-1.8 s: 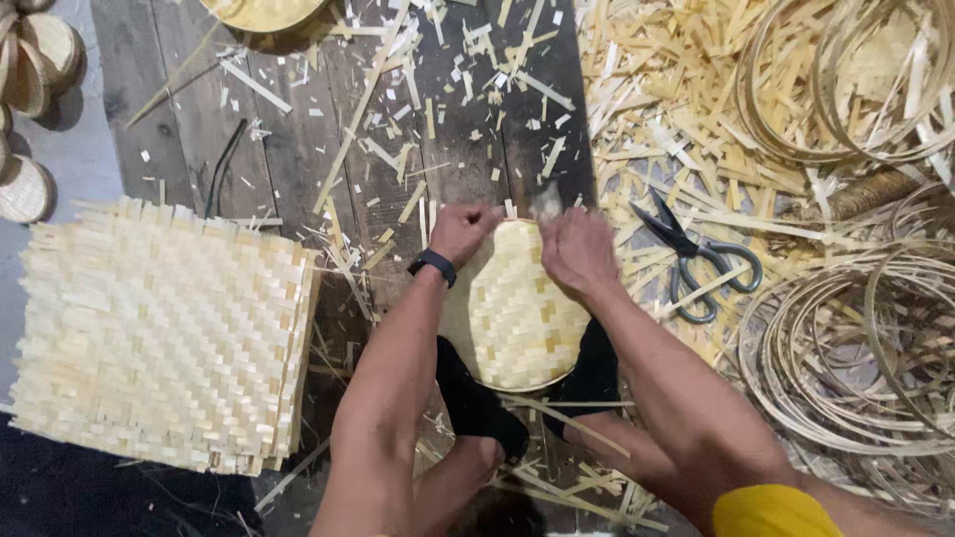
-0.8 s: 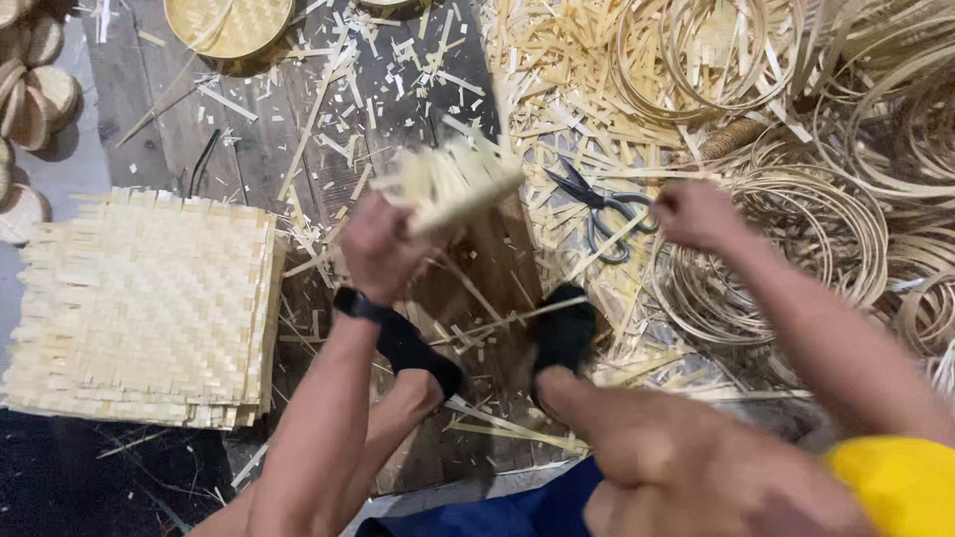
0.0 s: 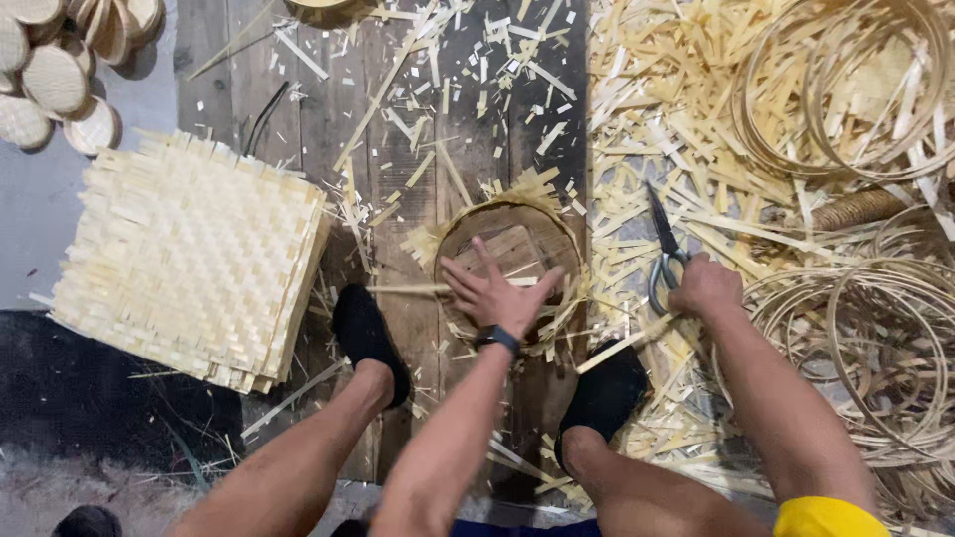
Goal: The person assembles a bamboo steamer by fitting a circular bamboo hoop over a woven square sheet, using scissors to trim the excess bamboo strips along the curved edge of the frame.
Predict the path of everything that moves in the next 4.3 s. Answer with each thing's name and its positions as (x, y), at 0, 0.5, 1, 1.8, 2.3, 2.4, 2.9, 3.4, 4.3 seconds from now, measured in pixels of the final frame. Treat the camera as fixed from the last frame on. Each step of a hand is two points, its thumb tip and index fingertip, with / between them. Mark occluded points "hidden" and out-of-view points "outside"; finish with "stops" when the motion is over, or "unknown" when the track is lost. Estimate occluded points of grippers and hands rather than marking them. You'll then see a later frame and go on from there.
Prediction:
large metal scissors: (667, 251) (682, 279) (636, 277) (615, 265) (621, 268) (609, 257) (590, 250) (591, 249) (604, 261)
round woven bamboo tray: (507, 268) (515, 269) (514, 273) (525, 284) (518, 286) (518, 286) (517, 291) (520, 287) (514, 294)
round wooden mold: (507, 264) (515, 267) (517, 274) (525, 285) (518, 287) (517, 287) (519, 292) (523, 286) (517, 295)
left hand: (555, 275)/(470, 233) (539, 326)/(520, 249) (558, 273)/(488, 232) (558, 313)/(532, 241) (546, 324)/(539, 247) (546, 324)/(539, 247) (526, 338)/(553, 267) (560, 306)/(509, 243) (545, 316)/(507, 244)
right hand: (674, 298)/(701, 270) (657, 322)/(669, 316) (639, 300)/(659, 287) (627, 285)/(651, 283) (626, 286)/(655, 284) (610, 280)/(638, 273) (604, 266)/(626, 259) (612, 268)/(637, 275) (614, 274)/(643, 279)

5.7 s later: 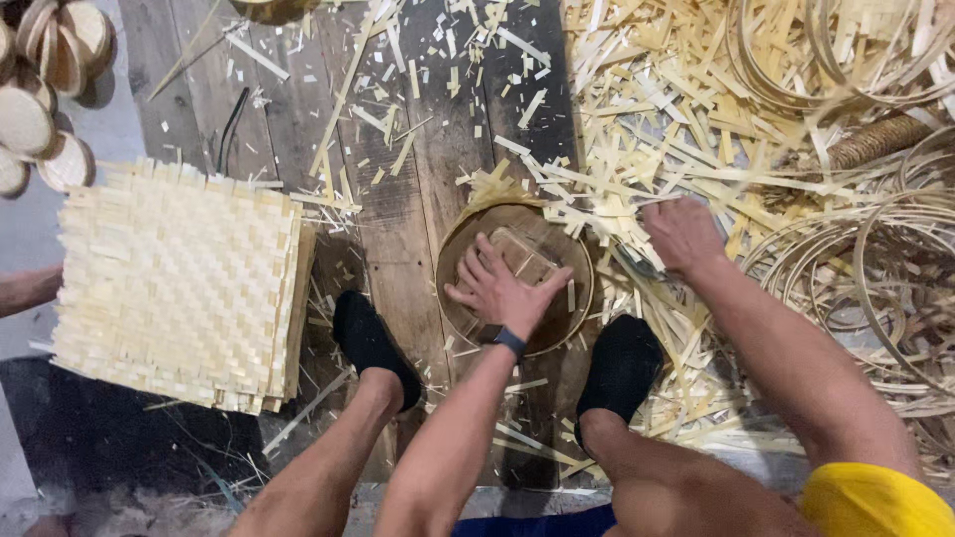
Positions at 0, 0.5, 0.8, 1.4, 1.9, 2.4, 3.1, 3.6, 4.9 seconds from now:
large metal scissors: (630, 239) (611, 227) (595, 225) (586, 237) (706, 183) stops
round woven bamboo tray: (515, 274) (514, 279) (514, 282) (514, 287) (520, 285) (523, 290) (527, 285) (529, 286) (505, 243)
round wooden mold: (518, 272) (519, 277) (516, 282) (514, 288) (520, 293) (520, 293) (525, 288) (525, 284) (536, 242)
left hand: (565, 274)/(476, 232) (571, 297)/(507, 229) (562, 321)/(524, 235) (532, 352)/(554, 260) (514, 191)/(495, 122) (520, 213)/(513, 210) (455, 237)/(453, 250) (456, 269)/(456, 270) (483, 294)/(471, 259)
right hand: (652, 218)/(659, 213) (639, 224)/(652, 226) (645, 235)/(656, 234) (610, 226)/(623, 226) (704, 236)/(755, 197) (627, 231)/(689, 184) (595, 282)/(603, 280) (603, 279)/(600, 278) (523, 284)/(588, 211)

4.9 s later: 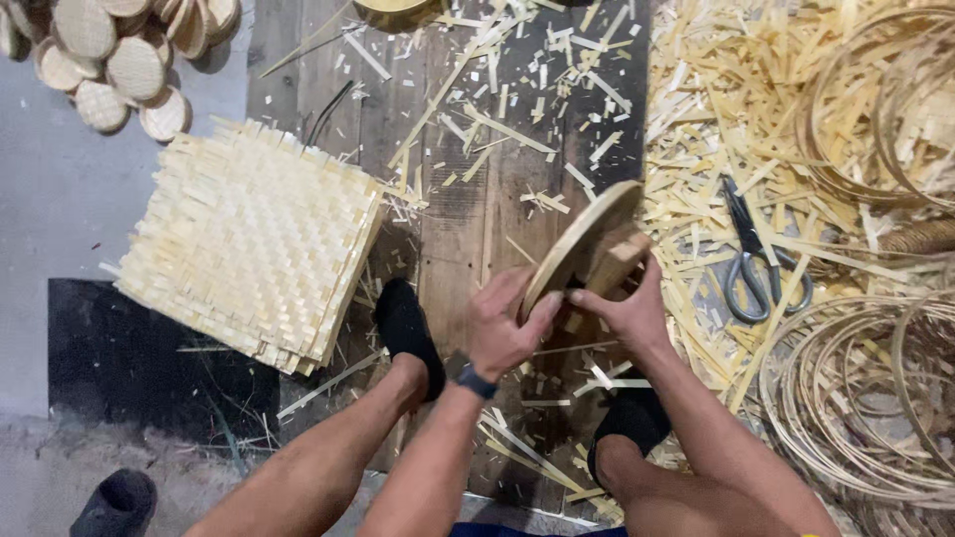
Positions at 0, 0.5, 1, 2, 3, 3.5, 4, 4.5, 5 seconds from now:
round woven bamboo tray: (575, 251) (570, 245) (512, 230) (406, 88) (420, 90) stops
round wooden mold: (601, 257) (624, 277) (646, 342) (613, 302) (545, 284) hidden hidden hidden hidden
square woven bamboo sheet: (246, 243) (246, 243) (246, 243) (246, 243) (179, 260) (553, 276) (554, 265) (537, 257) (521, 256)
left hand: (545, 292)/(538, 260) (519, 240)/(529, 231) (526, 239)/(508, 211) (436, 195)/(413, 159) (170, 291)/(172, 280) (547, 375)/(551, 361) (475, 279)/(466, 276) (538, 350)/(536, 352) (527, 352)/(530, 352)
right hand: (572, 296)/(641, 245) (642, 312)/(639, 284) (698, 371)/(659, 352) (660, 324)/(635, 312) (708, 291)/(730, 278) (626, 299)/(639, 302) (631, 289)/(639, 285) (626, 279)/(638, 270) (875, 376)/(926, 373)

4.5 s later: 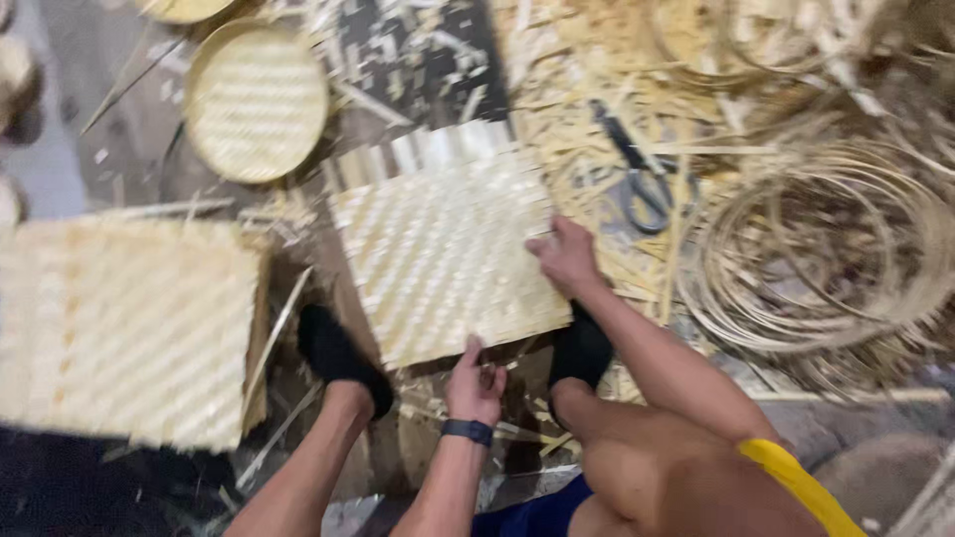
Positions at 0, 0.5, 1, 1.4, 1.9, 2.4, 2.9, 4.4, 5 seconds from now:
square woven bamboo sheet: (448, 246) (437, 250) (484, 225) stops
thin bamboo hoop: hidden (818, 268) (661, 289) (472, 252) (462, 272) (420, 339) (519, 482) (452, 258) (469, 235)
left hand: (474, 337)/(474, 339) (465, 342)/(468, 341) (521, 279)/(464, 212) (264, 254)/(308, 289) (302, 291)/(324, 295) (412, 346)/(455, 326) (358, 292)/(400, 378) (313, 260)/(334, 280) (395, 261)/(384, 256)
right hand: (531, 243)/(540, 231) (765, 263)/(803, 248) (838, 372)/(800, 345) (674, 100)/(601, 175) (572, 182)/(538, 173) (417, 380)/(409, 345) (416, 372)/(430, 370) (571, 161)/(578, 198) (547, 209)/(549, 191)

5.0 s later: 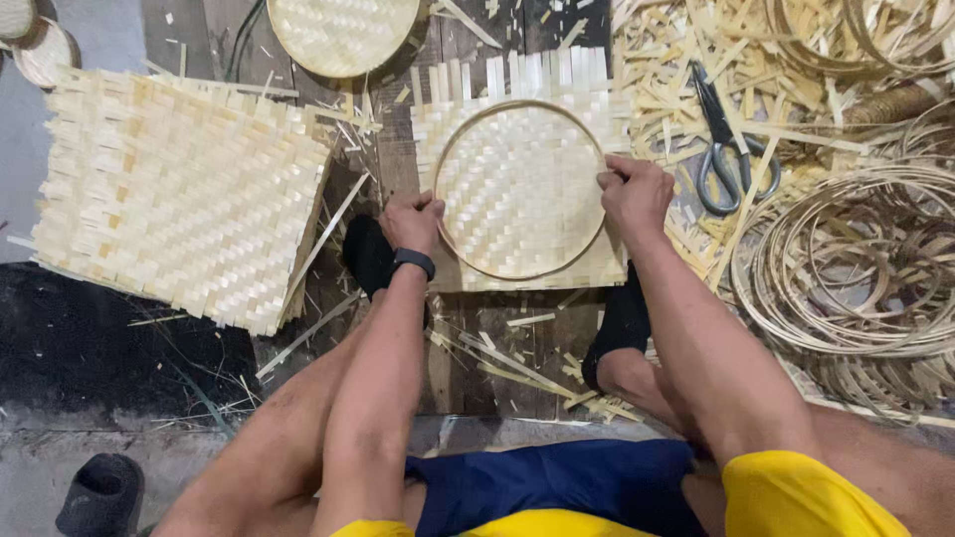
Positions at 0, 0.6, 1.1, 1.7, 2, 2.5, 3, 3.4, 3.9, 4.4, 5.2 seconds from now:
square woven bamboo sheet: (519, 176) (519, 176) (519, 176) (542, 185) (534, 184) (537, 189) (534, 206) (551, 182) (547, 204) (549, 219) (560, 177)
thin bamboo hoop: (521, 189) (526, 189) (524, 193) (543, 205) (535, 204) (536, 210) (541, 224) (556, 209) (553, 221) (552, 219) (567, 184)
left hand: (438, 203)/(427, 196) (444, 203)/(436, 196) (443, 205)/(435, 200) (524, 127)/(523, 118) (518, 128)/(516, 120) (518, 130)/(514, 121) (535, 139)/(536, 129) (549, 126)/(550, 116) (547, 129)/(551, 124) (562, 127)/(552, 138) (524, 120)/(511, 123)
right hand: (607, 177)/(612, 160) (609, 173)/(618, 165) (608, 181)/(617, 174) (525, 283)/(500, 228) (503, 298)/(499, 226) (518, 280)/(502, 236) (516, 283)/(517, 245) (514, 244)/(520, 237) (514, 270)/(517, 240) (588, 134)/(585, 134) (623, 113)/(616, 139)

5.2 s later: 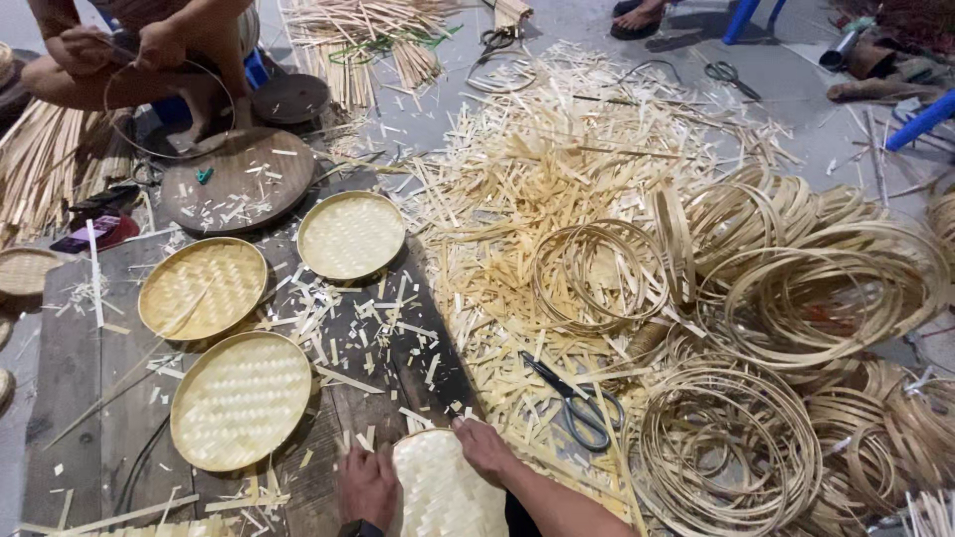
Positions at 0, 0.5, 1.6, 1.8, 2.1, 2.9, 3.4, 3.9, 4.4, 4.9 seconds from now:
large metal scissors: (571, 395) (571, 395) (571, 395) (550, 394) (564, 420) (570, 451) (523, 466) (510, 458) (517, 470) (523, 467)
round wooden mold: hidden hidden (430, 432) (431, 476) (439, 516) (442, 513) (448, 506) stops
square woven bamboo sheet: (440, 485) (439, 489) (430, 427) (437, 479) (436, 515) (445, 521) (450, 506) (449, 507) stops
thin bamboo hoop: (440, 491) (440, 495) (438, 435) (435, 481) (437, 518) (442, 515) (449, 504) stops
left hand: (389, 450)/(380, 456) (374, 460)/(371, 469) (421, 483)/(396, 461) outside/(430, 526) outside/(408, 529) outside/(458, 466) (502, 528)/(443, 464) (490, 526)/(455, 459) outside/(468, 469) outside/(476, 477)
right hand: (457, 422)/(464, 439) (461, 424)/(467, 436) (614, 349)/(628, 360) (576, 421)/(581, 422) (574, 457)/(580, 442) (578, 480)/(578, 470) (535, 478)/(547, 463) (524, 464)/(546, 454) (529, 472)/(547, 457) (528, 472)/(551, 462)

